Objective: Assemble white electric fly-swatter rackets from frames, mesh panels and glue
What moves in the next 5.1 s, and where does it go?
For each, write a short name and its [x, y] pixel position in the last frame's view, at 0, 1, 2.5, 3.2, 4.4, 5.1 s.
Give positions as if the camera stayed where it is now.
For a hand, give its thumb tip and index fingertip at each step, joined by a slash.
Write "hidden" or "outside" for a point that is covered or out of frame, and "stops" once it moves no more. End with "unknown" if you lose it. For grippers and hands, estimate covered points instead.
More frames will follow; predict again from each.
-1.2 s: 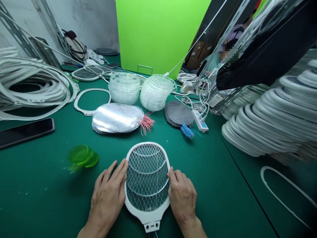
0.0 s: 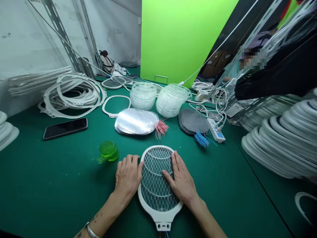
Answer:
white fly-swatter racket head: [160, 182] [160, 191] [158, 192] [159, 192] [161, 188] [162, 189]
left hand: [141, 163]/[139, 160] [145, 156]/[144, 161] [186, 147]/[188, 144] [174, 154]/[175, 149] [193, 216]/[191, 186] [161, 185]/[157, 163]

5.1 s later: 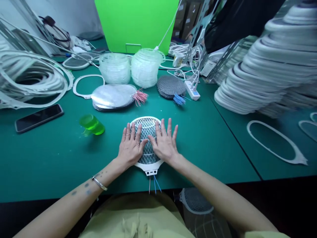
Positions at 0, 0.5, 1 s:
left hand: [146, 139]/[140, 124] [144, 138]/[142, 125] [134, 120]/[134, 120]
right hand: [148, 135]/[155, 121] [145, 143]/[147, 130] [161, 135]/[167, 126]

